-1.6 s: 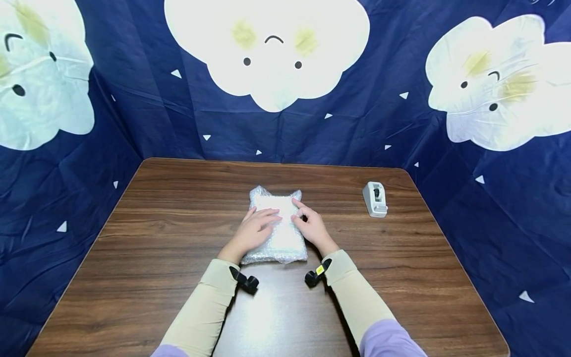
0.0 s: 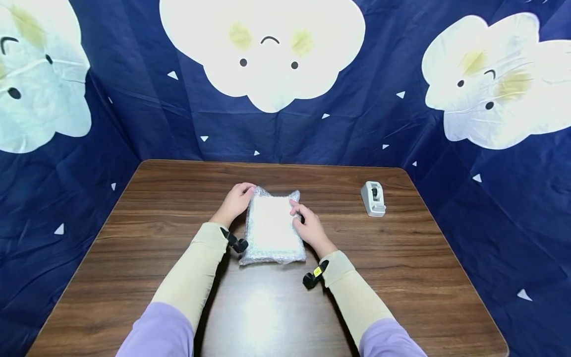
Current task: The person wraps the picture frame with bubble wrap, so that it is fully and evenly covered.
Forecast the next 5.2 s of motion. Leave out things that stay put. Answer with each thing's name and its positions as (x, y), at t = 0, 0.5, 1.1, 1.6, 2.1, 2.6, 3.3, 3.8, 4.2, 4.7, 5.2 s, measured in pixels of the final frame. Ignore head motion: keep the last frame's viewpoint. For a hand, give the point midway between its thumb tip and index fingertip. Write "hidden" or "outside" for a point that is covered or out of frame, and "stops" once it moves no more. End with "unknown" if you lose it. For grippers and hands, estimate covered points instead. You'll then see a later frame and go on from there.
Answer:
left hand: (247, 187) (250, 189) (250, 193) (250, 190) (252, 197) (263, 219) unknown
right hand: (286, 218) (285, 218) (286, 218) (286, 218) (286, 217) (285, 217) (278, 215) (279, 211) (283, 206) (314, 201) (378, 206)

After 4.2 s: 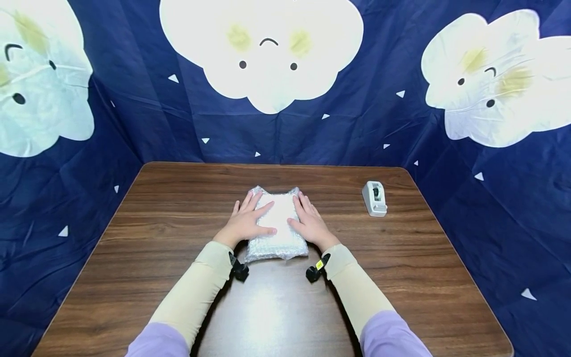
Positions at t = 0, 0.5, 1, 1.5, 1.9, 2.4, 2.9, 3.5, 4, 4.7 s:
right hand: (283, 207) (314, 201) (379, 206) (381, 211) (376, 211) (379, 203) (372, 203) (376, 204) (379, 210) (381, 218)

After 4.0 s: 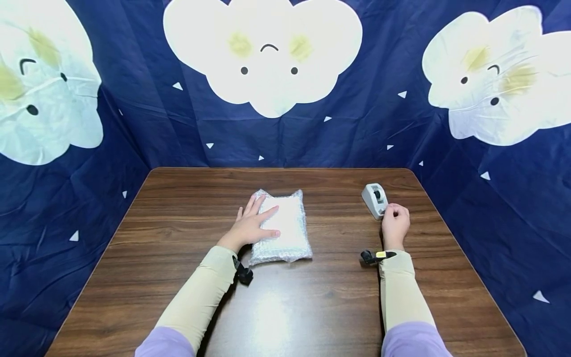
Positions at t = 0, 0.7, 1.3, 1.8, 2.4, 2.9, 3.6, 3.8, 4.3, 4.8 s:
right hand: (384, 211) (385, 219) (387, 226) (376, 216) (335, 213) (314, 211) (303, 212) (299, 212) (297, 212) (300, 216)

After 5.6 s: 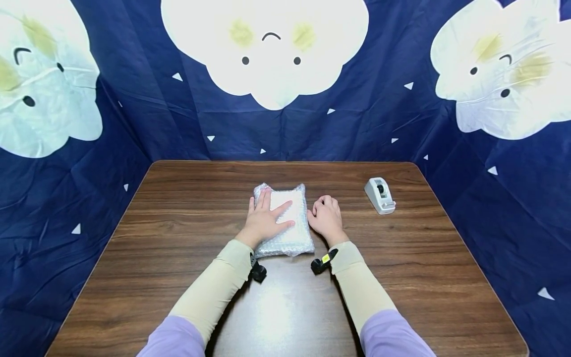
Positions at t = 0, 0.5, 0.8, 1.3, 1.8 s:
right hand: (305, 214) (303, 196) (290, 194) (283, 200) (280, 194)

